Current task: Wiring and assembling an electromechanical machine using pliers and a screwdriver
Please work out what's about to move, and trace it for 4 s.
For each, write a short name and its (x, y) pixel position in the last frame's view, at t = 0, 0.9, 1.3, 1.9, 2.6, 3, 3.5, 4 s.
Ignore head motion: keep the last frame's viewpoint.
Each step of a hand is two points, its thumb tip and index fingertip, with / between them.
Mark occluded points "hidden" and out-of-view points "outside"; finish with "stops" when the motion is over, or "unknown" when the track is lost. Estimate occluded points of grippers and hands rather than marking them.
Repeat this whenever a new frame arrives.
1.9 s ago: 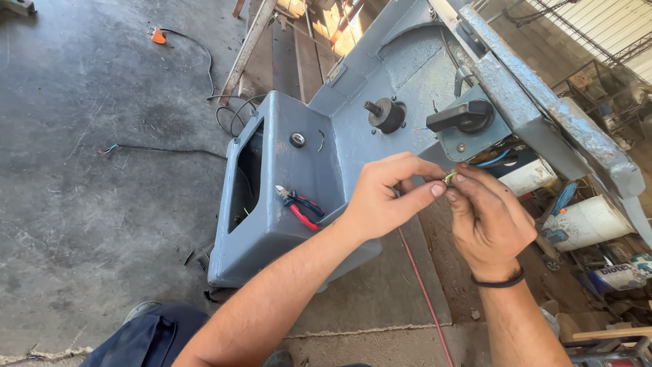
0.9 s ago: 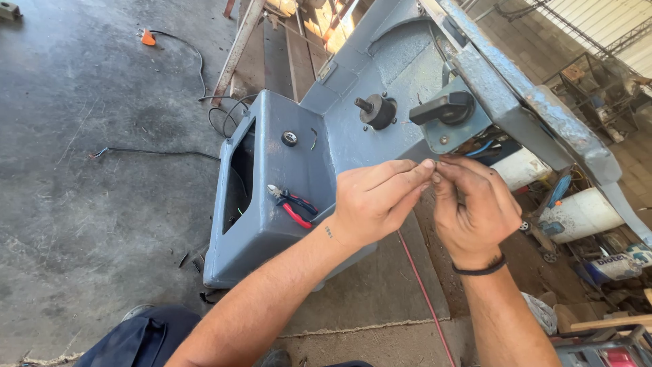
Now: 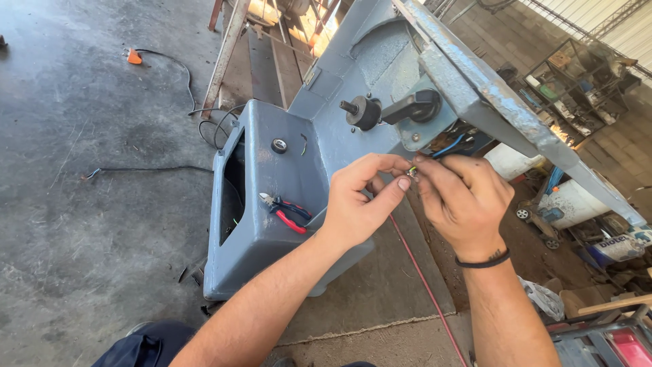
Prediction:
green wire: (413, 170) (445, 159) hidden hidden (458, 148) (451, 138) stops
left hand: (403, 178)/(408, 165) (416, 187)/(433, 160) (439, 204)/(442, 155) (453, 224)/(443, 151) (452, 216)/(449, 155) (436, 210)/(448, 149) (421, 209)/(449, 144) (427, 211)/(451, 146)
right hand: (419, 169)/(423, 162) (442, 157)/(452, 155) (463, 162)/(453, 154) (465, 143)/(472, 139) (470, 145)/(474, 138) (467, 138)/(468, 134) stops

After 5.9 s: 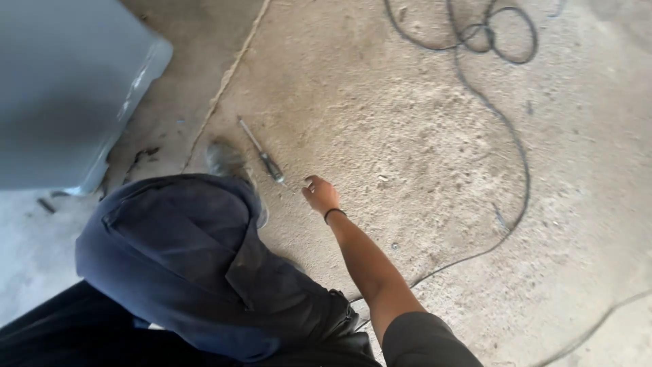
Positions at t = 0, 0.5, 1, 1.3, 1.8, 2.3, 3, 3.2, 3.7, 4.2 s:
gray-handled screwdriver: (264, 155) (344, 226) (292, 207) (153, 156) (130, 132) (136, 130) (133, 130) (127, 130) (122, 123) (122, 132)
right hand: (303, 188)/(306, 178) (344, 245)/(351, 236) unknown

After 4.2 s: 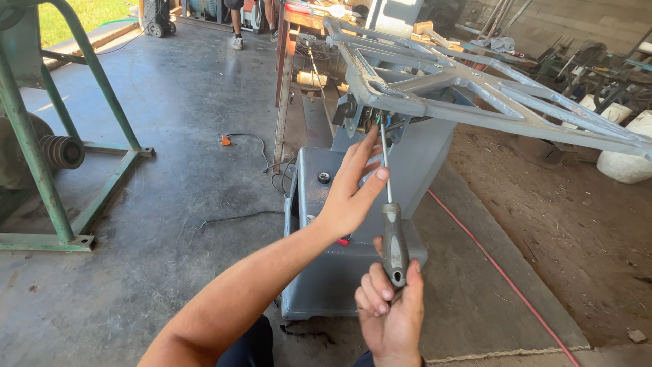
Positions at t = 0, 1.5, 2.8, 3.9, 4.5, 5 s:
gray-handled screwdriver: (391, 207) (383, 204) (386, 206) (384, 202) (380, 203) (376, 202)
left hand: (384, 173)/(375, 132) (388, 165)/(397, 181) (390, 148)/(397, 165) (388, 136)/(396, 154) (386, 134)/(394, 151) (388, 129)/(394, 147)
right hand: (414, 261)/(374, 242) (398, 261)/(364, 256) (394, 269)/(368, 254) (405, 254)/(366, 237) (379, 255)/(383, 230) (367, 254)/(387, 225)

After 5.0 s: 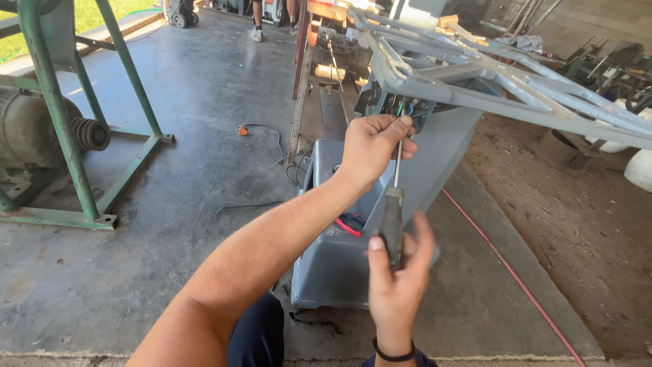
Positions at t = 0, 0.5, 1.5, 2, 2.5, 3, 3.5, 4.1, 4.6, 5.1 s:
gray-handled screwdriver: (394, 191) (403, 194) (406, 188) (405, 185) (404, 187) (407, 190) (405, 190) (398, 190) (351, 235) (327, 268)
left hand: (410, 119)/(415, 137) (411, 145)/(417, 165) (412, 156)/(415, 185) (414, 152)/(411, 180) (412, 151)/(412, 179) (414, 152)/(414, 181) (413, 150)/(413, 181) (408, 147)/(407, 179) (365, 213)/(352, 240) (341, 261)/(327, 275)
right hand: (383, 241)/(404, 215) (406, 239)/(414, 215) (392, 236)/(422, 216) (415, 237)/(397, 212) (418, 243)/(387, 218) (421, 236)/(402, 243) (394, 232)/(415, 211) (409, 233)/(384, 207) (412, 198)/(414, 177) (389, 140)/(405, 104)

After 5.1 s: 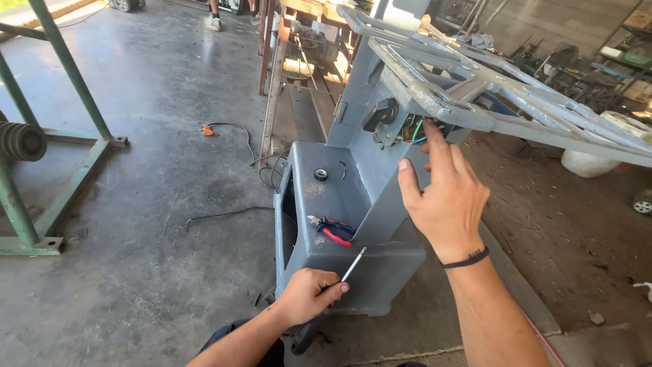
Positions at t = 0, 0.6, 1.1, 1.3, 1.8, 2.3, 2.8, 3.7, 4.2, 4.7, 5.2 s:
gray-handled screwdriver: (332, 294) (348, 303) (343, 304) (345, 308) (344, 309) (388, 270) (429, 222) (424, 220) (428, 220) (432, 222) (439, 230)
left hand: (347, 285)/(333, 301) (360, 297)/(340, 307) (357, 298)/(340, 309) (360, 302)/(341, 310) (355, 302)/(333, 311) (398, 243)/(389, 246) (444, 164)/(445, 162) (432, 162)/(439, 159) (436, 158)/(447, 164) (440, 156)/(444, 166) (445, 181)/(452, 170)
right hand: (408, 163)/(426, 124) (418, 168)/(425, 129) (420, 158)/(428, 125) (421, 162)/(426, 121) (421, 169)/(424, 140) (374, 306)/(393, 276) (411, 292)/(443, 260) (406, 271)/(424, 251) (431, 266)/(409, 240) (406, 270)/(406, 272) (419, 277)/(413, 270)

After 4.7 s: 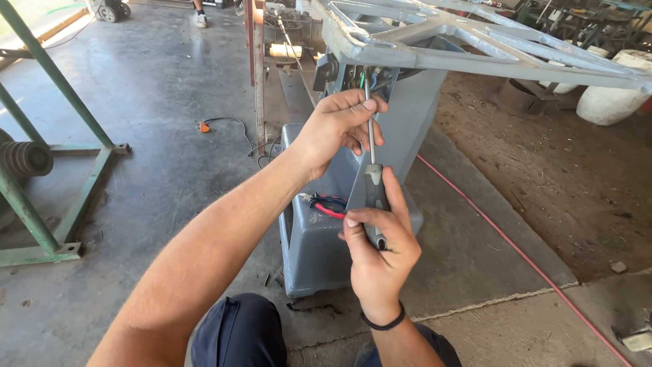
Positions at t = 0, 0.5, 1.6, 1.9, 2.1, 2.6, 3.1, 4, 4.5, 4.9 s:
gray-handled screwdriver: (374, 168) (385, 177) (395, 167) (404, 162) (403, 167) (396, 239) (369, 251) (373, 261) (373, 332) (307, 305)
left hand: (376, 103)/(384, 113) (388, 129)/(398, 117) (394, 119)/(403, 96) (398, 115)/(413, 101) (397, 121)/(410, 112) (377, 86)/(327, 18) (379, 90)/(324, 14) (364, 117)/(320, 41) (306, 323)/(321, 276) (303, 311)/(311, 299)
right hand: (351, 217)/(349, 219) (365, 223)/(360, 217) (408, 220)/(375, 210) (394, 218)/(410, 199) (406, 215)/(428, 191) (410, 269)/(416, 251) (385, 276)/(384, 264) (387, 285)/(385, 270) (362, 329)/(364, 318) (390, 219)/(396, 173)

